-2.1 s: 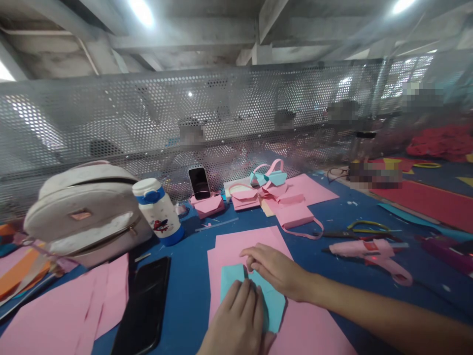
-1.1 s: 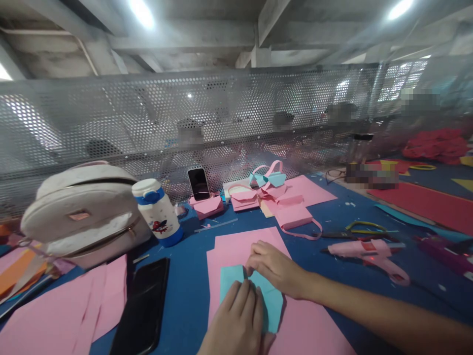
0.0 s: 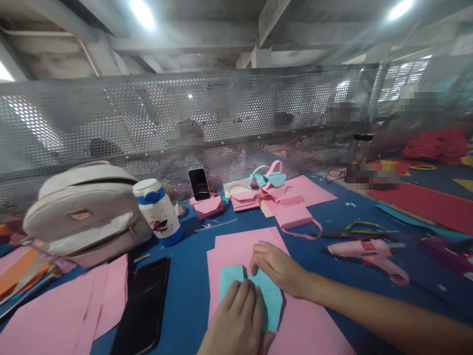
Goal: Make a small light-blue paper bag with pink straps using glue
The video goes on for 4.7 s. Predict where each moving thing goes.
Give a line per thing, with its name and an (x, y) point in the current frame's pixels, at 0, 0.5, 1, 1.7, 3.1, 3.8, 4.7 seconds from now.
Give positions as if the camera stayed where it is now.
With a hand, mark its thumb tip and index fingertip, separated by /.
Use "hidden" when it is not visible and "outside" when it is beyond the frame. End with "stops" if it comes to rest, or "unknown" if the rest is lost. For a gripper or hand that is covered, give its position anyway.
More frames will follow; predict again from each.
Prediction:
light-blue paper bag: (251, 292) (253, 302) (246, 294) (223, 273) (251, 337) (258, 320) (262, 320)
left hand: (274, 329)/(261, 290) (258, 346)/(238, 256) (240, 318)/(212, 251) (227, 292)/(194, 247) (262, 292)/(267, 291) (267, 279)/(264, 281) (265, 268)/(272, 273)
right hand: (252, 255)/(253, 278) (261, 240)/(266, 258) (267, 257)/(258, 267) (259, 308)/(259, 314) (268, 303)/(279, 305) (271, 270)/(275, 271) (269, 277)/(268, 278)

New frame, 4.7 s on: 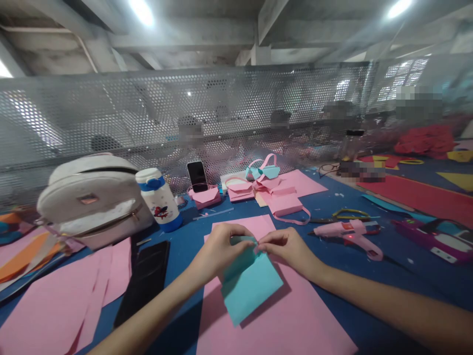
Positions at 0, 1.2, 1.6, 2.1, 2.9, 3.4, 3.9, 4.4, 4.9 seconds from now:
light-blue paper bag: (248, 281) (245, 286) (248, 283) (254, 272) (248, 275) stops
left hand: (253, 242)/(258, 246) (249, 244)/(255, 248) (252, 242)/(256, 246) (252, 246)/(255, 238) (251, 247)/(252, 244) (254, 248)/(253, 248) (260, 247)/(260, 245) stops
right hand: (255, 248)/(256, 250) (256, 253)/(257, 252) (257, 250)/(256, 253) (260, 241)/(263, 244) (257, 245)/(260, 248) (258, 245)/(263, 248) (258, 247)/(263, 249) (259, 247)/(263, 250) (259, 246)/(261, 247)

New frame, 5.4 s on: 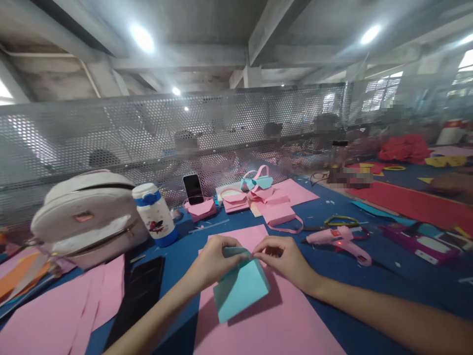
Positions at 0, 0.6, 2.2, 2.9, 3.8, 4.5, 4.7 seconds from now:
pink hot glue gun: (338, 238) (338, 238) hidden (287, 259) (286, 247) stops
left hand: (248, 254)/(249, 260) (242, 259)/(247, 260) (227, 254)/(231, 260) stops

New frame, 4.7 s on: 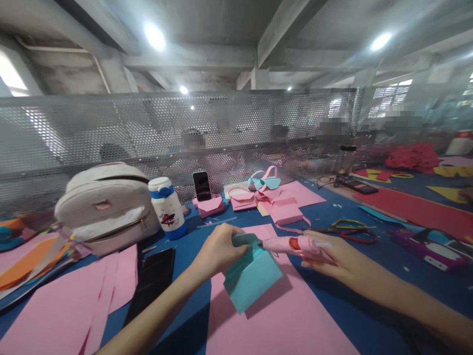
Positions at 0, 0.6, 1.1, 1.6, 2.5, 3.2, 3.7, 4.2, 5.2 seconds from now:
pink hot glue gun: (299, 246) (301, 246) (303, 245) (307, 241) (314, 235) (315, 223) (336, 232) (314, 230) hidden
right hand: (300, 259)/(289, 236) (301, 260)/(290, 243) (304, 259)/(292, 245) (305, 258)/(290, 235) (313, 252)/(302, 243) (312, 237)/(306, 234) (335, 248)/(333, 247) (309, 243)/(315, 248) unknown

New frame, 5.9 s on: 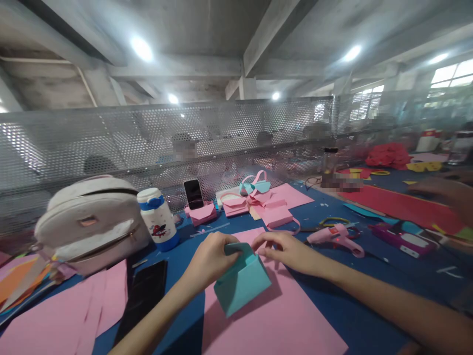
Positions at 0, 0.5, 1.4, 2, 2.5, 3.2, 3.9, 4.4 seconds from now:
light-blue paper bag: (242, 279) (247, 286) (249, 289) (249, 287) (248, 284) (240, 273) (230, 260) (234, 262)
left hand: (236, 253)/(241, 262) (244, 259)/(243, 266) (244, 260)/(240, 270) (245, 261)/(250, 267) (243, 259)/(250, 262) (236, 249)/(241, 253) (219, 247)/(232, 247) (231, 252)/(240, 249)
right hand: (259, 254)/(252, 252) (256, 258)/(258, 258) (252, 262)/(257, 260) (254, 261)/(256, 262) (253, 256)/(255, 260) (262, 239)/(264, 244) (280, 227)/(280, 231) (280, 237)/(279, 229)

